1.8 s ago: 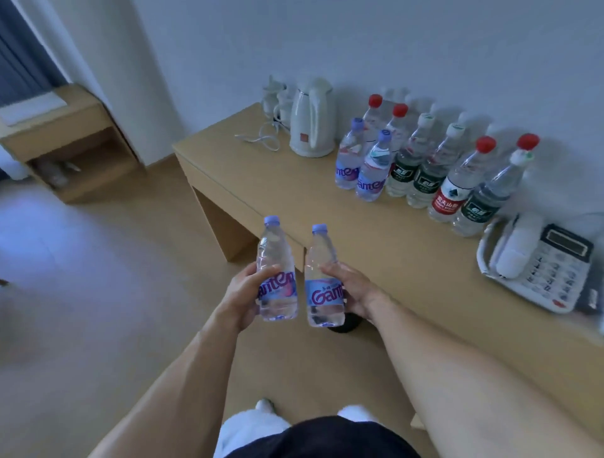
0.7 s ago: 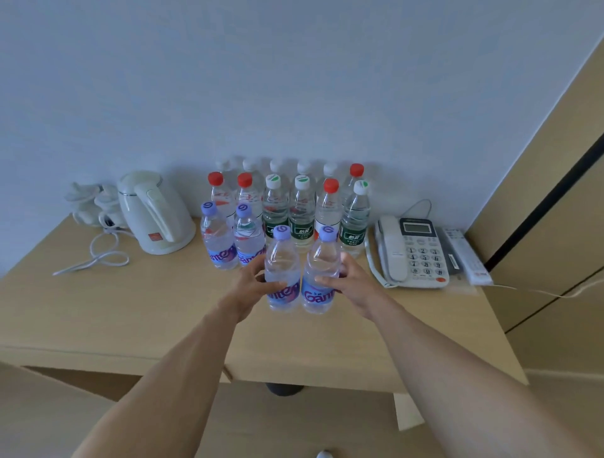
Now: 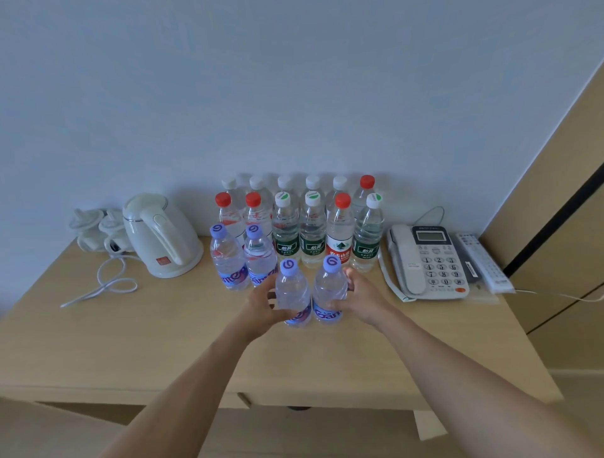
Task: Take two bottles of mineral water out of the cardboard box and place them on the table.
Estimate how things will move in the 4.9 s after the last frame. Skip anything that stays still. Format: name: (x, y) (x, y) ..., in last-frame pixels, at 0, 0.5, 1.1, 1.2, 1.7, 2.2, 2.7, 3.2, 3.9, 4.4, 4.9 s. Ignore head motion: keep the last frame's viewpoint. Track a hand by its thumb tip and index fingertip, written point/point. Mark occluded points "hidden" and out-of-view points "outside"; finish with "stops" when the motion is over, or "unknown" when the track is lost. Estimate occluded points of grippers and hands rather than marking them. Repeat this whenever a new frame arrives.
purple-capped Ganten water bottle: (293, 295) (295, 296) (291, 262) stops
purple-capped Ganten water bottle: (329, 291) (330, 292) (329, 292) (329, 292) (329, 291) (327, 267) (322, 258) stops
left hand: (297, 313)/(292, 281) (295, 280)/(296, 254) (287, 240)/(291, 225) (286, 237)/(292, 224) (291, 236)/(293, 220) (279, 236)/(284, 222) (280, 233)/(284, 220) (285, 228)/(288, 217) (286, 230)/(287, 216) (284, 235)/(286, 221) (319, 219)/(319, 193)
right hand: (325, 307)/(332, 274) (323, 295)/(328, 258) (323, 293)/(330, 260) (323, 293)/(330, 261) (323, 290)/(332, 261) (323, 263)/(334, 249) (316, 254)/(327, 233) (318, 251)/(328, 234) (321, 252)/(330, 235) (329, 255)/(335, 227) (349, 244)/(355, 221)

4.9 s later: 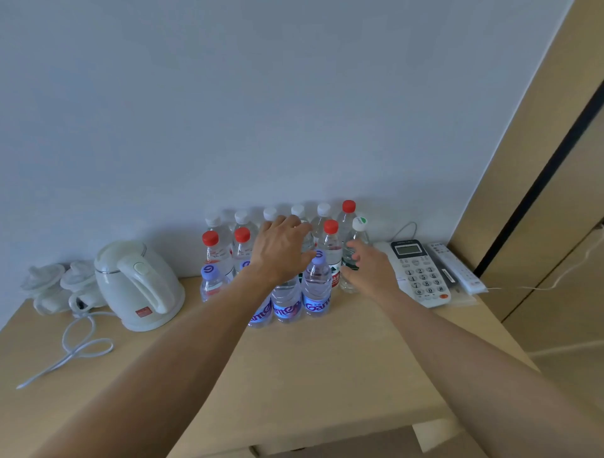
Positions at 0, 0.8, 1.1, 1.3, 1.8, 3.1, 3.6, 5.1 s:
left hand: (315, 248)/(310, 223) (502, 312)/(500, 292) outside outside outside outside outside outside
right hand: (343, 268)/(345, 245) (538, 354)/(543, 336) outside outside outside outside outside outside

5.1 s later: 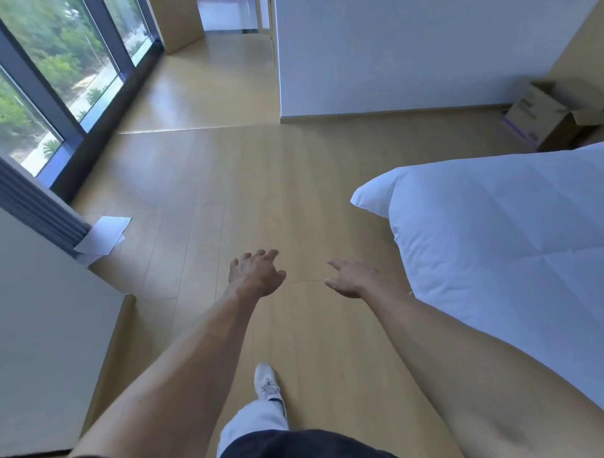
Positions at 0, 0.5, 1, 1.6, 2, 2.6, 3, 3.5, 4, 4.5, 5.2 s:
left hand: (282, 268)/(276, 249) (284, 165)/(281, 157) (294, 117)/(292, 113) (319, 70)/(317, 68) (350, 54)/(352, 53) (411, 47)/(417, 47) (450, 39)/(455, 40) (485, 39)/(489, 41) (513, 35)/(516, 37) (555, 27)/(557, 29) (573, 46)/(575, 47)
right hand: (326, 277)/(330, 260) (323, 171)/(329, 164) (322, 122)/(327, 120) (339, 78)/(343, 76) (368, 61)/(376, 60) (422, 60)/(432, 61) (460, 54)/(469, 55) (496, 52)/(506, 54) (524, 42)/(532, 44) (562, 37)/(569, 41) (590, 49)/(596, 54)

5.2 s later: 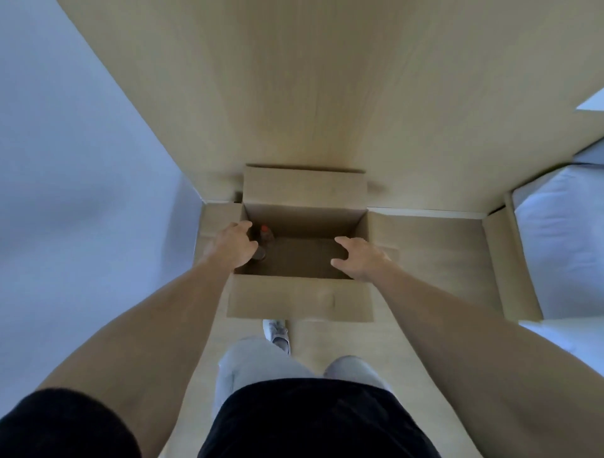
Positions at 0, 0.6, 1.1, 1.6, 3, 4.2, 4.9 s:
red-capped water bottle with red and white label: (258, 252) (258, 252) (258, 249) (271, 249) (326, 246) stops
red-capped water bottle with red label: (266, 233) (266, 233) (266, 233) (266, 233) (268, 233) (263, 236) (285, 243)
left hand: (253, 241)/(247, 222) (261, 248)/(256, 237) (258, 253)/(252, 246) (267, 250)/(267, 246) (270, 236)/(268, 226) (267, 237)/(271, 233) (291, 234)/(285, 231)
right hand: (331, 258)/(337, 236) (291, 246)/(295, 235) (303, 258)/(307, 248) (307, 261)/(311, 250) (319, 254)/(324, 241) (317, 259)/(320, 244) (316, 252)/(321, 239)

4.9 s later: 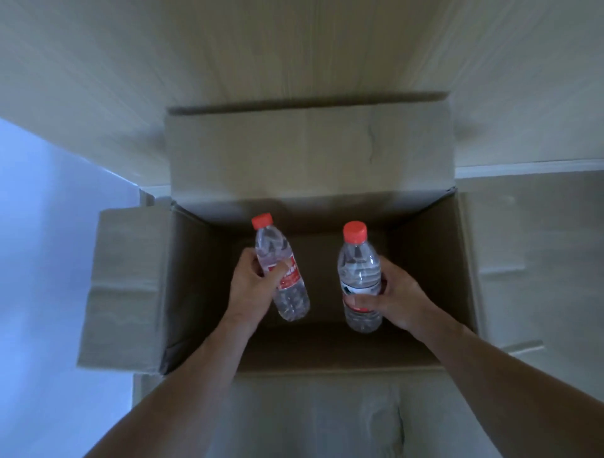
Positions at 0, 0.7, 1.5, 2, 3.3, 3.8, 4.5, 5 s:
red-capped water bottle with red and white label: (360, 280) outside hidden hidden hidden hidden hidden hidden
red-capped water bottle with red label: (281, 269) (364, 213) hidden hidden hidden hidden hidden hidden
right hand: (347, 303)/(354, 268) outside/(589, 148) unknown

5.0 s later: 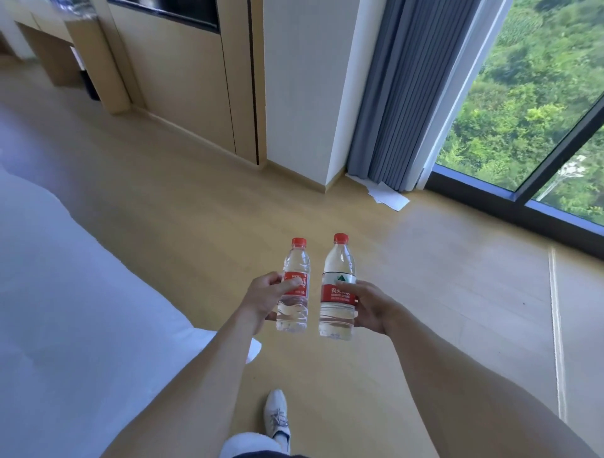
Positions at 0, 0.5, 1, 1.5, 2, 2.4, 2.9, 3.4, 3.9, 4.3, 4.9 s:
red-capped water bottle with red and white label: (338, 288) (287, 181) (255, 133) (221, 116) (179, 94) (156, 83) (128, 65) (98, 59) (74, 53) (56, 42) (36, 38)
red-capped water bottle with red label: (294, 286) (256, 178) (229, 131) (198, 111) (159, 91) (138, 82) (112, 65) (82, 63) (56, 52) (41, 43) (18, 35)
left hand: (302, 281)/(298, 286) (260, 173)/(259, 179) (232, 123)/(229, 133) (200, 105)/(199, 112) (160, 85)/(161, 91) (139, 77)/(140, 83) (111, 59)/(112, 66) (82, 58)/(82, 64) (56, 49)/(57, 53) (41, 40)/(40, 44) (18, 32)/(18, 36)
right hand: (334, 289)/(331, 290) (282, 178)/(282, 185) (253, 131)/(250, 138) (219, 113)/(217, 120) (176, 90)/(177, 100) (152, 77)/(154, 89) (125, 61)/(127, 72) (94, 55)/(97, 65) (71, 50)/(74, 59) (53, 38)/(55, 46) (32, 35)/(36, 43)

